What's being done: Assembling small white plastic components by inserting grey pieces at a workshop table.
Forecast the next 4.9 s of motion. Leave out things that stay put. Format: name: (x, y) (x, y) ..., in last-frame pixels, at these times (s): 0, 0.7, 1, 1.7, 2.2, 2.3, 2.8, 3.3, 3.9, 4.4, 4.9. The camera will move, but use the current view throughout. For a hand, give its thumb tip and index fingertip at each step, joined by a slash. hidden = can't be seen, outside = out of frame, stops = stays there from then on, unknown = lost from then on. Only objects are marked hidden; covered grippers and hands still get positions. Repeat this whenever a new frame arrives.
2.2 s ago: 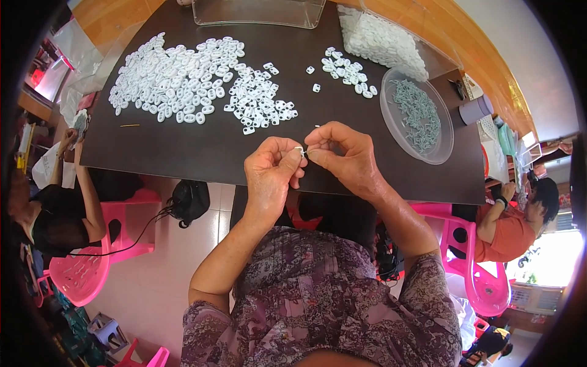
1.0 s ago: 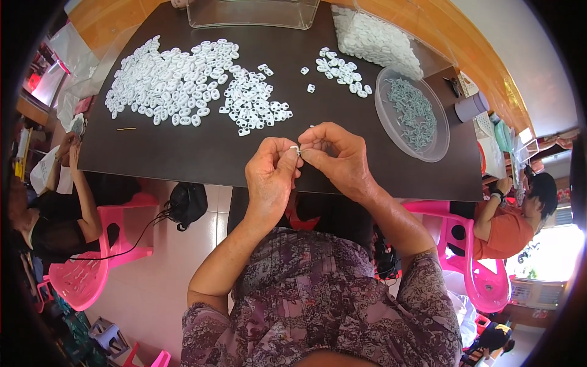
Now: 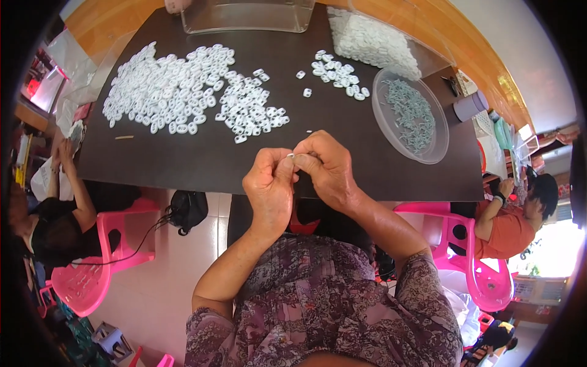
white rectangular plastic insert: (290, 156) (298, 149) (299, 150) (295, 145) (297, 151) (297, 153) (294, 153) (296, 154) (300, 153) (302, 154) (305, 162)
white oval plastic shell: hidden hidden (315, 61) (318, 130) (311, 144) (309, 144) (303, 147) (299, 148) (303, 148) (304, 150) (306, 155)
left hand: (292, 157)/(295, 158) (297, 149)/(299, 146) (298, 149)/(299, 149) (296, 146)/(299, 138) (299, 153)/(300, 146) (299, 154)/(300, 147) (297, 155)/(298, 149) (298, 155)/(296, 140) stops
right hand: (300, 156)/(301, 154) (326, 71)/(321, 68) (319, 78)/(317, 75) (322, 126)/(317, 123) (317, 142)/(311, 135) (315, 143)/(309, 137) (308, 145)/(303, 139) (310, 148)/(305, 144) (308, 161)/(306, 139) (309, 160)/(312, 144) (317, 157)/(311, 143)

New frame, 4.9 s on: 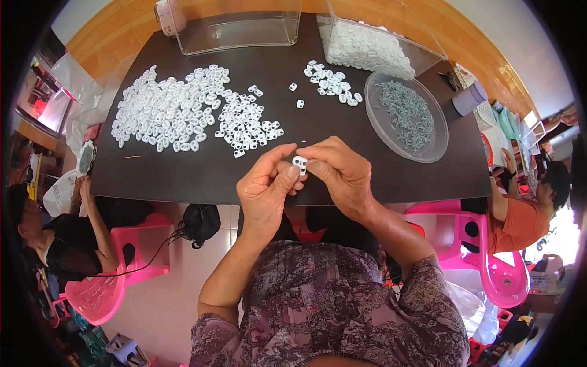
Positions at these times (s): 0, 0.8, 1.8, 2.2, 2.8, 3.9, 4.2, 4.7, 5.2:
white oval plastic shell: (300, 163) (302, 160) (303, 160) (303, 163) (301, 171) (387, 26) (383, 20) hidden hidden
white rectangular plastic insert: (293, 87) (293, 87) (293, 87) (293, 87) (293, 87) (293, 87) (297, 93) (308, 108) (318, 150)
left hand: (295, 167)/(293, 147) (298, 163)/(297, 147) (289, 162)/(294, 152) (289, 168)/(293, 153) (291, 177)/(290, 165) (284, 86)/(284, 80) (290, 90)/(288, 84) (306, 104)/(304, 104) (316, 149)/(314, 146)
right hand: (311, 165)/(304, 152) (310, 169)/(307, 150) (299, 173)/(309, 153) (299, 175)/(310, 154) (295, 181)/(306, 161) (380, 43)/(382, 36) (385, 14)/(386, 11) (350, 90)/(345, 82) (327, 157)/(329, 154)

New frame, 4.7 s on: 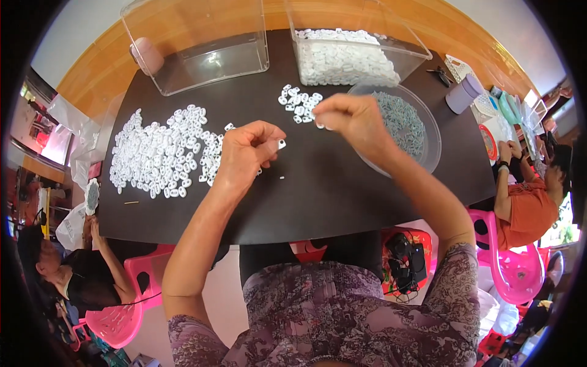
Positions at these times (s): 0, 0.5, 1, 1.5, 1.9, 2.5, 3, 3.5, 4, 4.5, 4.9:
white rectangular plastic insert: (281, 144) (294, 193) (294, 200) (294, 206) (293, 207) (283, 213) (280, 214) (273, 214) (275, 214) (272, 202) (275, 202)
small grey spring piece: hidden hidden hidden hidden (325, 175) (290, 211) (288, 211) (280, 211) (280, 204) (280, 199) (283, 199)
left hand: (278, 140)/(276, 141) (288, 191)/(288, 186) (303, 202)/(303, 198) (295, 204)/(294, 195) (293, 204)/(295, 198) (285, 213)/(288, 204) (282, 213)/(286, 205) (278, 214)/(280, 206) (280, 214)/(280, 203) (275, 203)/(276, 194) (277, 204)/(278, 193)
right hand: (322, 118)/(317, 110) (300, 198)/(303, 193) (367, 126)/(364, 121) (363, 123)/(365, 123) (334, 174)/(336, 169) (295, 211)/(295, 204) (292, 212)/(292, 203) (284, 211)/(282, 204) (285, 209)/(283, 202) (300, 152)/(298, 144) (315, 104)/(310, 99)

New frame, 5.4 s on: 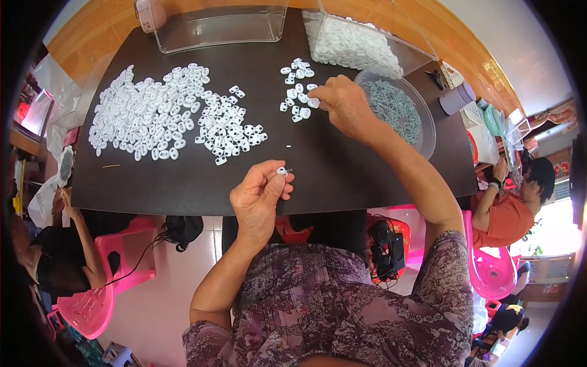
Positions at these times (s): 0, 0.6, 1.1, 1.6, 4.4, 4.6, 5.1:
white oval plastic shell: (314, 103) (312, 115) (306, 139) (305, 143) (305, 124) (307, 131) (307, 132)
right hand: (322, 105)/(314, 97) (319, 118)/(316, 108) (316, 140)/(304, 130) (307, 130)/(302, 143) (311, 129)/(305, 121) (313, 136)/(306, 124) (314, 137)/(304, 124)

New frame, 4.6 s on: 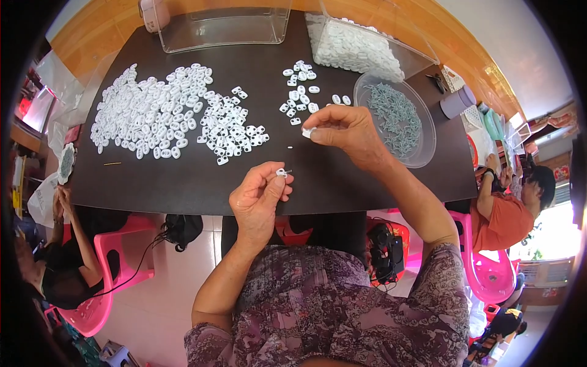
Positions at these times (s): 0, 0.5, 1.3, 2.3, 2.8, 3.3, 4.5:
white oval plastic shell: (308, 132) (309, 133) (392, 22) hidden hidden hidden hidden
white oval plastic shell: (313, 107) (313, 107) (313, 107) (315, 108) (313, 111) (370, 22) hidden
right hand: (314, 137)/(308, 125) (315, 138)/(305, 125) (393, 25)/(394, 15) (317, 110)/(316, 103) (322, 110)/(314, 106) (371, 30)/(367, 21) (297, 93)/(297, 89)

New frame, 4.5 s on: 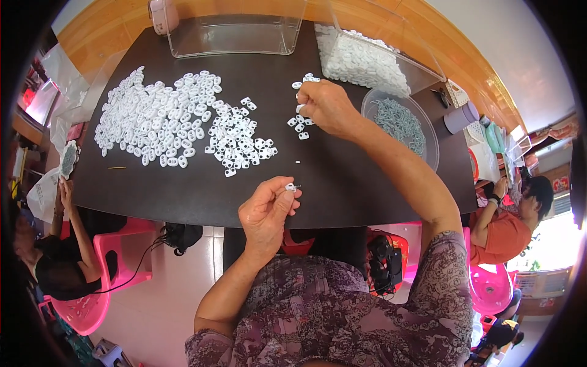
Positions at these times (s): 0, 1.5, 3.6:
white oval plastic shell: (339, 124) (339, 124) (327, 152)
right hand: (304, 107)/(305, 103) (387, 51)/(383, 45) (325, 145)/(329, 140)

